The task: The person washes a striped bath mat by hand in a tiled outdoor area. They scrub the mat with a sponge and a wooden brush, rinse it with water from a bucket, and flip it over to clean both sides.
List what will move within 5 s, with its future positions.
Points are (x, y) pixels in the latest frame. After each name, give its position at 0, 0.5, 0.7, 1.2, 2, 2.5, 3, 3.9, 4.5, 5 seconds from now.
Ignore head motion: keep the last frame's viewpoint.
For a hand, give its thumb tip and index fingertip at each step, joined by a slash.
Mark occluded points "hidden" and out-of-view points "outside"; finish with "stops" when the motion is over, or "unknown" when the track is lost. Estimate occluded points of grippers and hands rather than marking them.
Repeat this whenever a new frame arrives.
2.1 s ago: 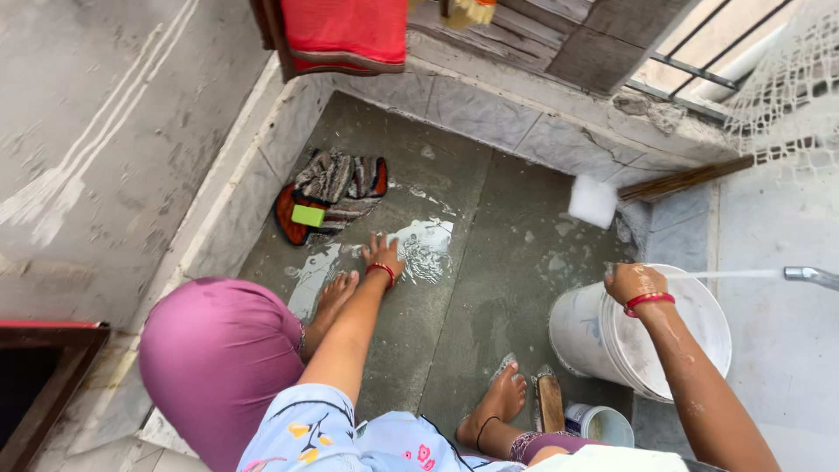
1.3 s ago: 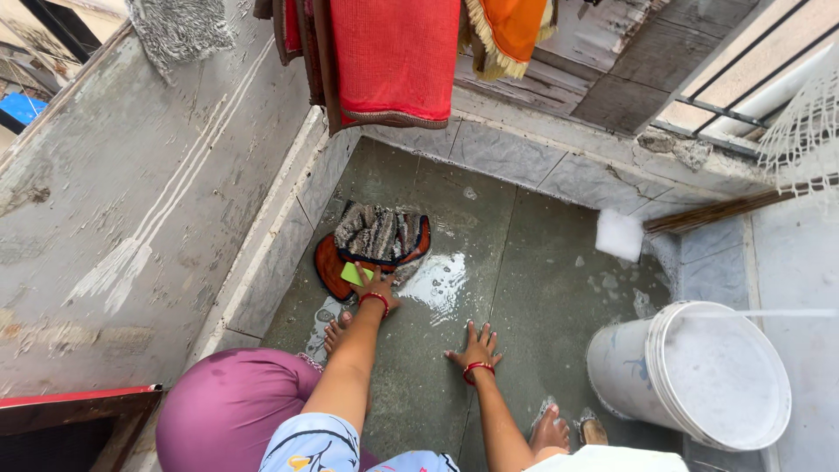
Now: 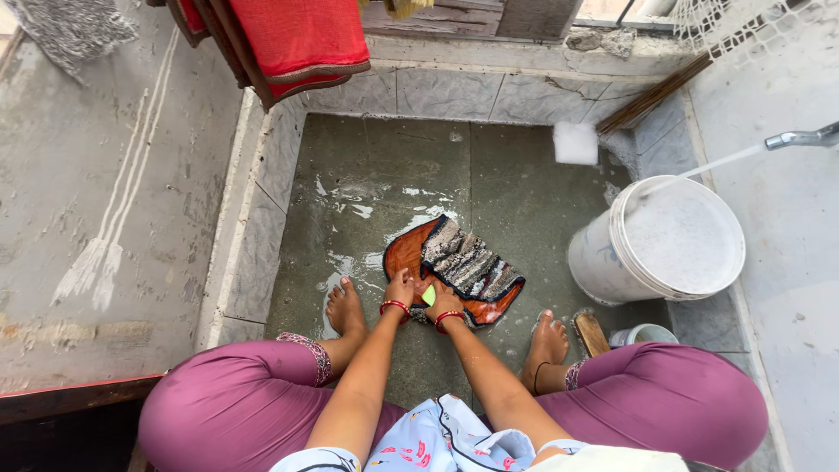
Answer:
striped bath mat with orange backing: (454, 269) (451, 283) (451, 277) (453, 279) (468, 225) (486, 211) (471, 237) (470, 250) stops
green soap bar: (429, 295) (472, 302) (462, 303) (510, 300) (583, 221) (557, 283) (545, 313) (488, 277) stops
left hand: (412, 275)/(405, 262) (449, 270)/(435, 261) (438, 257)/(435, 267) (446, 223)/(450, 226) (408, 142)/(417, 143) (421, 230)/(416, 233) (400, 280)/(390, 271) (446, 308)/(418, 262) (447, 313)/(418, 262) (453, 314)/(421, 264)
right hand: (427, 311)/(434, 283) (460, 305)/(478, 288) (453, 307)/(468, 291) (496, 288)/(515, 303) (575, 206)/(578, 206) (552, 264)/(555, 270) (532, 309)/(546, 317) (661, 183)/(649, 183) (636, 199)/(614, 201) (642, 187)/(627, 180)

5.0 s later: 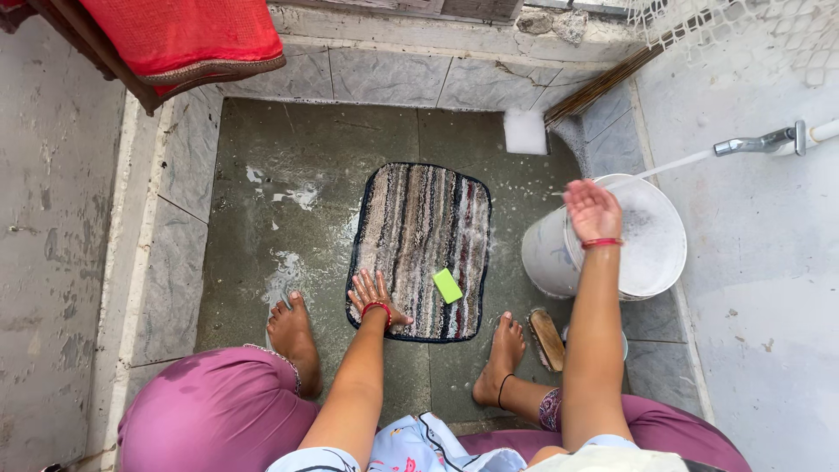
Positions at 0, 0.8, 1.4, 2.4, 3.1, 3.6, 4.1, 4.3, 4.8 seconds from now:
green soap bar: (447, 285) (447, 285) (430, 251) (455, 174) (404, 175) (390, 172) (414, 142) (423, 157) (477, 176)
left hand: (412, 322)/(374, 270) (402, 288)/(382, 265) (378, 283)/(369, 260) (374, 284)/(360, 262) stops
right hand: (603, 187)/(588, 179) (452, 256)/(451, 248) (422, 266)/(426, 258) (442, 189)/(464, 175) (407, 193)/(416, 168) (388, 183)/(396, 155) (406, 173)/(419, 148) (429, 183)/(434, 160) (469, 199)/(495, 176)

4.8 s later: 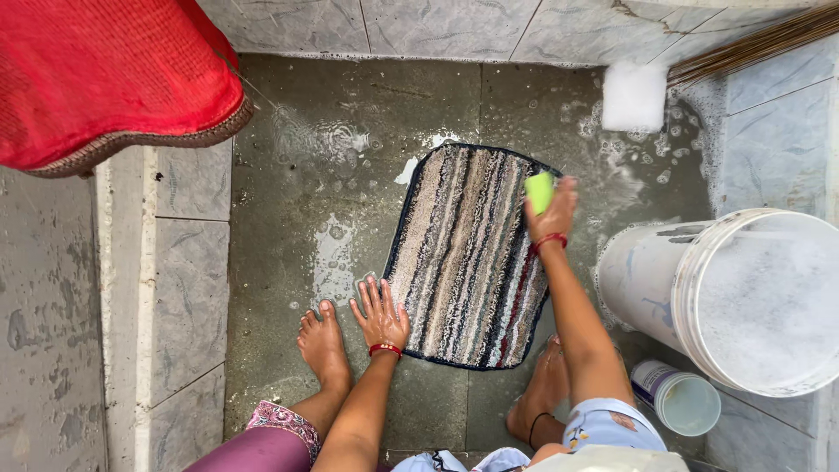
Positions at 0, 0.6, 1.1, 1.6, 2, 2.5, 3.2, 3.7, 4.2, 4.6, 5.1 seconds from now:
green soap bar: (539, 191) (414, 253) (440, 244) (418, 199) (413, 151) (419, 185) (506, 246) (413, 327) (409, 336) (476, 324) (519, 319)
left hand: (399, 306)/(381, 280) (396, 306)/(378, 279) (399, 307)/(380, 279) (396, 305)/(372, 279) (398, 302)/(369, 279) (398, 302)/(364, 280) (398, 301)/(385, 273) (384, 322)/(392, 277) (404, 322)/(391, 279) stops
right hand: (523, 204)/(564, 178) (416, 262)/(428, 218) (441, 253)/(459, 221) (422, 220)/(439, 182) (409, 173)/(424, 134) (420, 208)/(433, 171) (492, 252)/(530, 232) (411, 339)/(437, 314) (404, 342)/(443, 314) (462, 328)/(505, 319) (507, 322)/(536, 313)

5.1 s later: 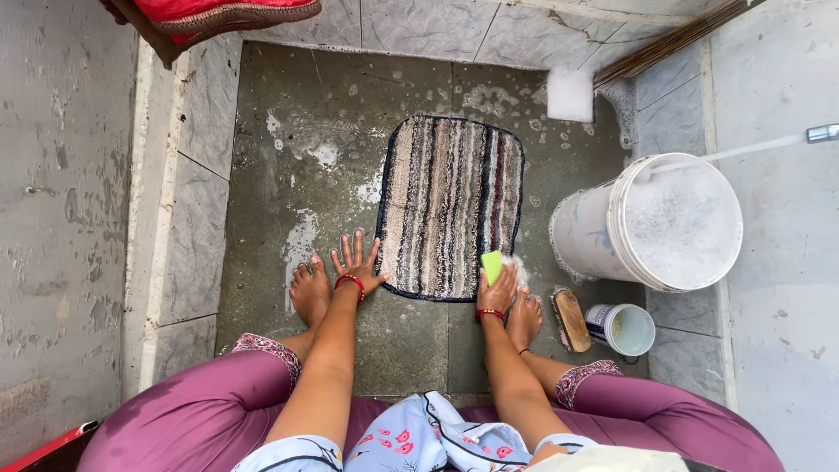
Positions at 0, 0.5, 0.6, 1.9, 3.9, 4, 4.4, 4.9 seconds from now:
striped bath mat with orange backing: (448, 207) (444, 213) (442, 210) (435, 221) stops
green soap bar: (492, 266) (504, 267) (498, 263) (444, 269) (404, 187) (427, 135) (372, 228) (499, 185)
left hand: (389, 277)/(377, 239) (440, 305)/(450, 282) (441, 291)/(447, 278) (407, 306)/(407, 299) (439, 305)/(413, 313) stops
right hand: (482, 264)/(506, 255) (521, 257)/(516, 248) (510, 254)/(504, 244) (621, 222)/(599, 219) (407, 189)/(402, 181) (414, 149)/(419, 136) (373, 235)/(362, 218) (479, 179)/(499, 173)

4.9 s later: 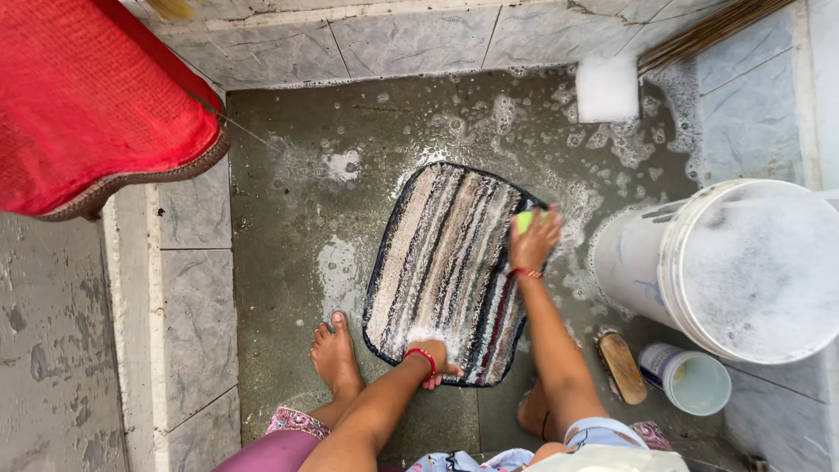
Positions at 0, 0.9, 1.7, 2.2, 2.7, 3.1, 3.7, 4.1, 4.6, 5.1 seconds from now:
striped bath mat with orange backing: (455, 273) (454, 284) (470, 348) (453, 290) (446, 221) (455, 248) (454, 241) stops
green soap bar: (528, 220) hidden (491, 328) (529, 262) (598, 244) (503, 312) (474, 304) (463, 293) (448, 267) (431, 209)
left hand: (463, 373)/(436, 384) (460, 383)/(434, 391) (393, 324)/(379, 299) (372, 290)/(363, 293) (428, 350)/(420, 344) (431, 345)/(424, 344) (423, 320)/(414, 316) (437, 307)/(423, 282) (422, 318)/(391, 294) (421, 316)/(393, 293)
right hand: (504, 218)/(527, 207) (417, 216)/(425, 168) (478, 325)/(499, 299) (528, 248)/(544, 235) (572, 249)/(596, 236) (492, 302)/(507, 285) (701, 260)/(675, 260) (441, 294)/(454, 268) (442, 268)/(448, 248) (421, 216)/(424, 213)

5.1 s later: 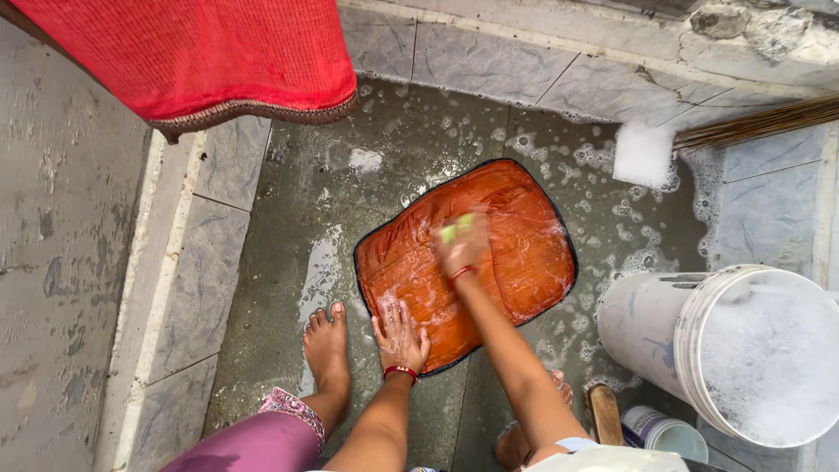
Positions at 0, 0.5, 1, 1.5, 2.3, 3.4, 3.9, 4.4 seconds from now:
green soap bar: (455, 228) (429, 199) (483, 215) (539, 282) (303, 328) (310, 332) stops
wooden scrub brush: (604, 416) (604, 416) (604, 416) (604, 416) (604, 416) (523, 330) (556, 289) (545, 259)
left hand: (422, 331)/(400, 302) (422, 331)/(403, 300) (421, 329)/(402, 298) (419, 332)/(400, 300) (319, 336)/(313, 324) (425, 345)/(411, 314) (425, 367)/(406, 334) (427, 368)/(403, 335)
right hand: (446, 233)/(446, 231) (413, 208)/(429, 191) (476, 217)/(489, 197) (494, 280)/(519, 265) (294, 358)/(290, 322) (513, 349)/(538, 321) (530, 285)/(548, 280) (520, 262)/(531, 252)

